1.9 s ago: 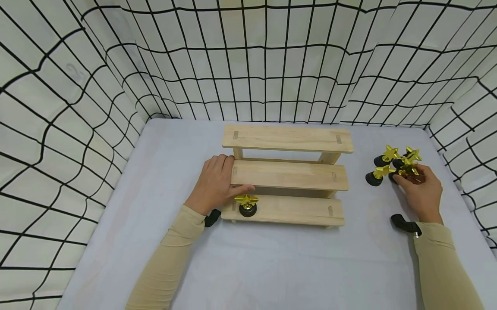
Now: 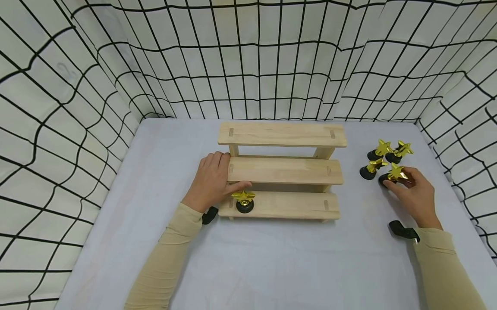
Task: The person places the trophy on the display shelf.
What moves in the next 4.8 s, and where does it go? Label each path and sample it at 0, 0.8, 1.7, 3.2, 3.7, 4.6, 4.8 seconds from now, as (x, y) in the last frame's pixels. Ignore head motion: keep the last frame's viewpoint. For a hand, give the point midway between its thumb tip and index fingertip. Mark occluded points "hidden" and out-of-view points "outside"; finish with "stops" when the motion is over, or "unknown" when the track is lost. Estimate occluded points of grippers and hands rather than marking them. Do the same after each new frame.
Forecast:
gold star trophy with black base: (391, 177) (381, 182) (370, 187) (352, 196) (347, 199) (325, 203) (321, 203)
right hand: (379, 175) (368, 182) (358, 188) (341, 199) (334, 203) (313, 207) (310, 207)

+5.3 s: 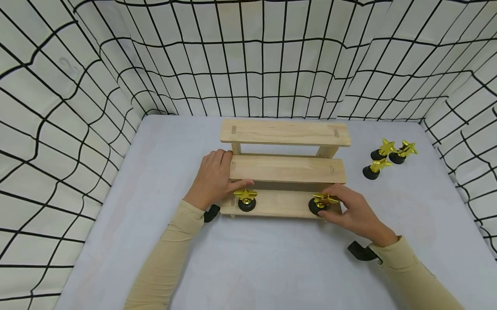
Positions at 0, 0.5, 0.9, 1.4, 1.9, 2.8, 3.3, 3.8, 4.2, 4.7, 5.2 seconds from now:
right hand: (309, 207) (309, 205) (311, 206) (333, 203) (361, 188) (397, 165) (394, 160) (381, 164) (372, 166) (367, 167) (366, 169)

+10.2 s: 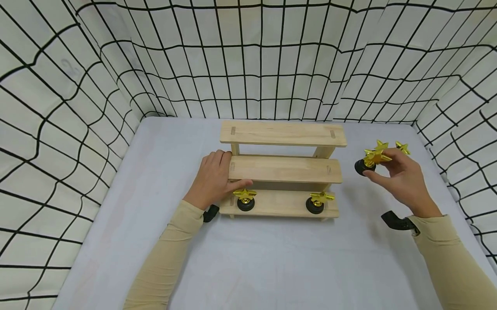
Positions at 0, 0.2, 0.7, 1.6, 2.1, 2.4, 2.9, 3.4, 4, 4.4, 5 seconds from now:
gold star trophy with black base: (370, 162) (367, 161) (362, 159) (340, 157) (327, 158) (320, 158) (307, 156) (295, 154) (277, 154) (266, 159) (254, 161)
right hand: (359, 166) (357, 165) (350, 164) (330, 164) (317, 164) (311, 164) (297, 160) (284, 157) (266, 156) (254, 161) (242, 163)

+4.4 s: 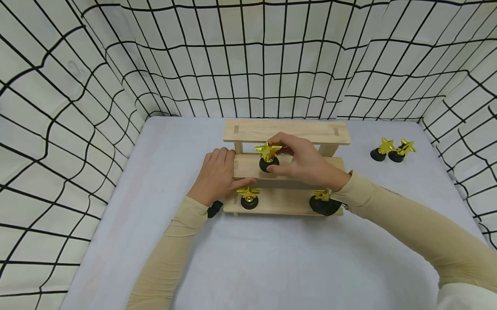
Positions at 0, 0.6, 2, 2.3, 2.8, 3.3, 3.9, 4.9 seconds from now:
gold star trophy with black base: (269, 158) (257, 160) (246, 161) stops
right hand: (257, 160) (245, 162) (236, 163) (235, 163) (235, 164) (236, 162) (239, 159) (274, 143)

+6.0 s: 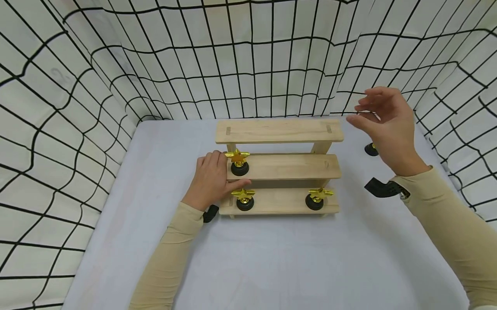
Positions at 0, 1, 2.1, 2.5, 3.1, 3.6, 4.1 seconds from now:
right hand: (346, 106) (408, 108) (393, 137) (386, 141) (381, 144) (382, 144) (387, 146)

